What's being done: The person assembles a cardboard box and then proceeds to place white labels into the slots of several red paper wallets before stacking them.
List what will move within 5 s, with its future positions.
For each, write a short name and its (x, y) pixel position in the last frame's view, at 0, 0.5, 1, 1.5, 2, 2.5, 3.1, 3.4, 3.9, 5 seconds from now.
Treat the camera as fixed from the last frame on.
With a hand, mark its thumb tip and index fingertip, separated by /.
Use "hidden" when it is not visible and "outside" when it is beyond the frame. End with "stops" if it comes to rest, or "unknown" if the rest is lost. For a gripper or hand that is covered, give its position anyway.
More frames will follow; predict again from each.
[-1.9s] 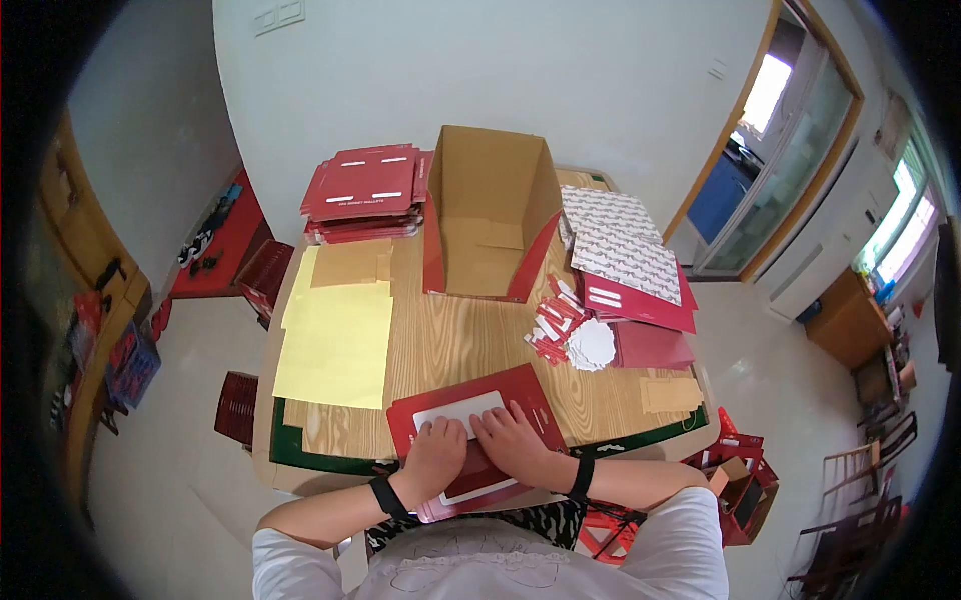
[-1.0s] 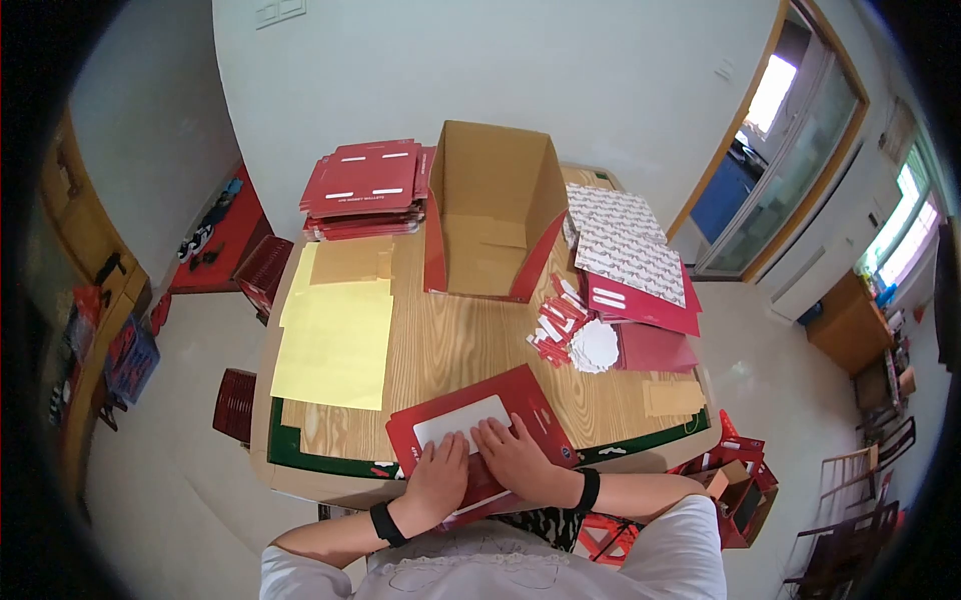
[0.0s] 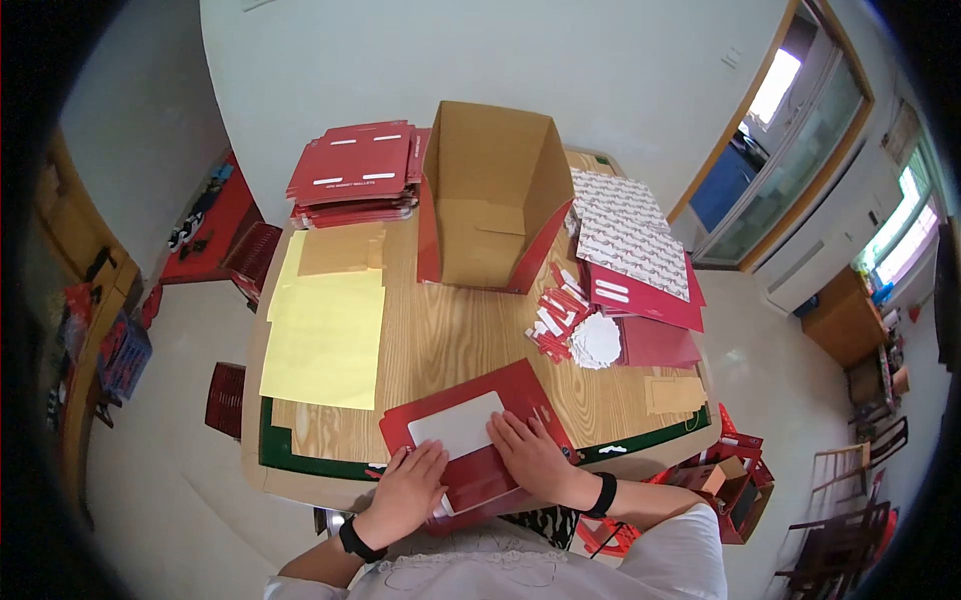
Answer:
stack of red die-cut wallet sheets: (478, 444) (474, 448) (478, 450) (475, 445) (482, 456) (473, 483) (477, 501) (468, 520) (466, 531) (466, 531)
left hand: (443, 488)/(444, 455) (379, 455)/(372, 424) (402, 439)/(398, 427) (398, 429)/(389, 420) (396, 442)/(392, 422) (391, 469)/(387, 448) (398, 475)/(395, 432) (427, 493)/(436, 460) (429, 495)/(438, 470) (420, 496)/(432, 469)
right hand: (511, 455)/(492, 424) (523, 464)/(512, 435) (506, 479)/(501, 433) (499, 473)/(483, 411) (488, 416)/(479, 383) (481, 437)/(466, 397) (492, 461)/(473, 425) (482, 491)/(459, 456) (472, 508)/(458, 465) (475, 500)/(466, 456)

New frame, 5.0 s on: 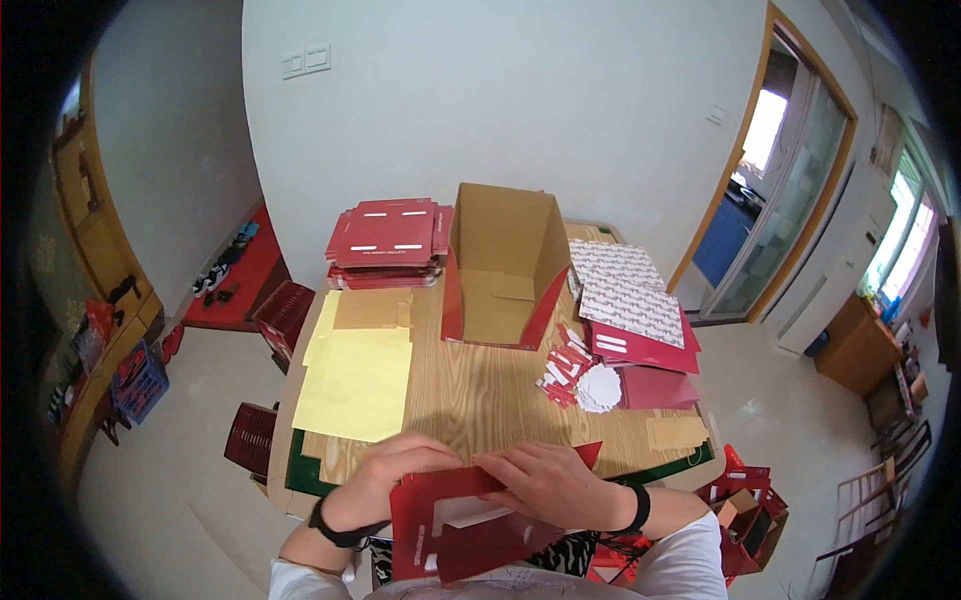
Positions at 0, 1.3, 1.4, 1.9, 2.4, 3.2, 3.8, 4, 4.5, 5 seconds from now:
stack of red die-cut wallet sheets: (480, 519) (482, 494) (482, 494) (471, 485) (469, 485) (459, 478) (439, 393) (489, 320) (459, 333) (482, 467)
left hand: (443, 488)/(455, 463) (451, 479)/(460, 450) (449, 481)/(458, 452) (430, 467)/(435, 422) (453, 461)/(458, 438) (438, 462)/(444, 445) (380, 456)/(351, 418) (365, 461)/(313, 401) (367, 415)/(374, 403) (437, 453)/(454, 436)
right hand: (489, 496)/(483, 456) (479, 480)/(474, 446) (481, 482)/(474, 450) (501, 461)/(503, 432) (496, 464)/(494, 438) (506, 472)/(508, 446) (549, 397)/(548, 380) (588, 348)/(575, 345) (547, 391)/(554, 361) (515, 452)/(504, 441)

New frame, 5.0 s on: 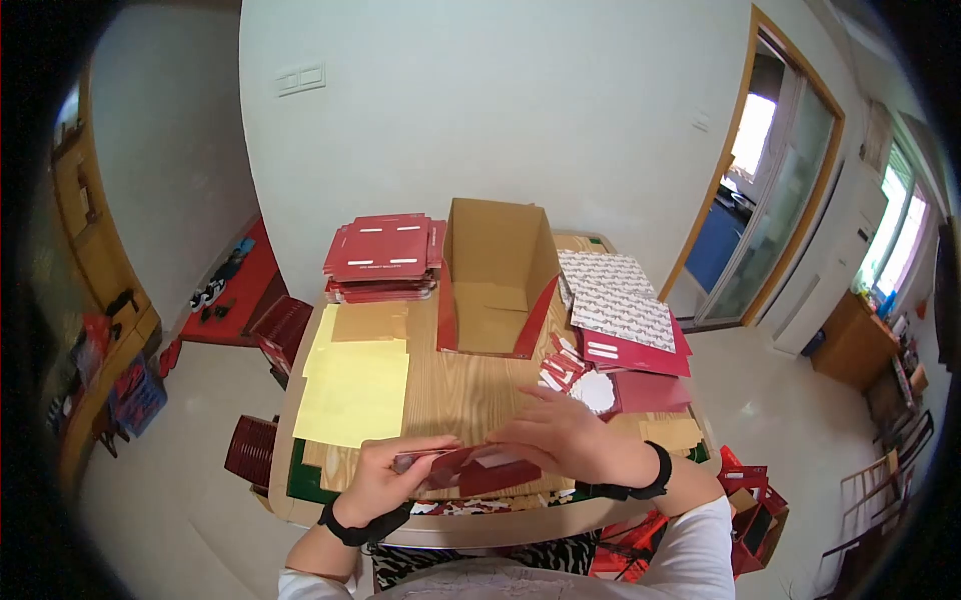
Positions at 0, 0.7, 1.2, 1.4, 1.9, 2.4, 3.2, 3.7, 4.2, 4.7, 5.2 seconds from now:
stack of red die-cut wallet sheets: (478, 466) (473, 478) (477, 488) (474, 493) (445, 495) (435, 495) (420, 506) (445, 496) (459, 498) (455, 508) (454, 495)
left hand: (435, 454)/(450, 438) (437, 463)/(449, 453) (440, 474)/(454, 464) (441, 480)/(453, 465) (422, 480)/(431, 464) (417, 483)/(426, 467) (423, 482)/(433, 465) (421, 480)/(429, 464) (429, 481)/(432, 465) (409, 486)/(414, 473) (386, 474)/(387, 465)
right hand: (508, 451)/(497, 440) (502, 464)/(487, 454) (505, 478)/(491, 468) (503, 483)/(494, 472) (477, 483)/(475, 470) (460, 478)/(463, 464) (431, 485)/(436, 475) (485, 485)/(489, 472) (501, 479)/(503, 468) (525, 482)/(524, 470) (550, 468)/(545, 454)

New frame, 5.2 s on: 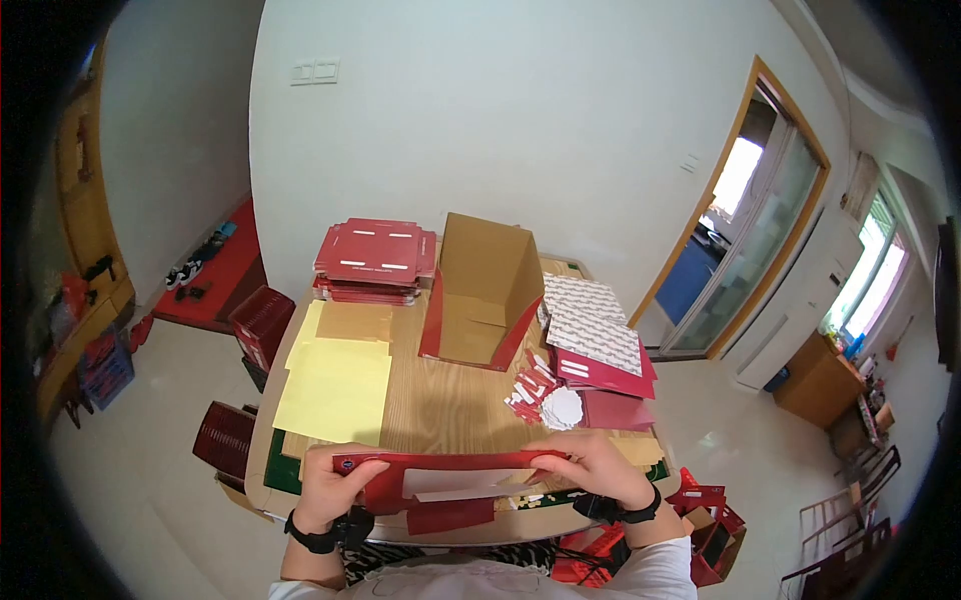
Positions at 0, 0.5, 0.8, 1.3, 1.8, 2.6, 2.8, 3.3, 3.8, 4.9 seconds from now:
stack of red die-cut wallet sheets: (447, 486) (446, 465) (426, 426) (429, 421) (433, 425) (434, 462) (434, 468) (432, 474) (430, 473) (445, 474)
left hand: (384, 465)/(385, 456) (360, 439)/(363, 435) (294, 405)/(317, 395) (297, 407)/(321, 395) (318, 412)/(332, 396) (370, 417)/(368, 402) (360, 433)/(344, 408) (383, 464)/(386, 451) (376, 464)/(372, 449) (418, 463)/(425, 453)
right hand: (535, 464)/(530, 452) (543, 435)/(541, 392) (545, 421)/(527, 412) (552, 419)/(528, 415) (554, 426)/(537, 419) (480, 489)/(459, 458) (478, 494)/(459, 460) (465, 503)/(450, 459) (465, 503)/(454, 460) (461, 504)/(446, 453)

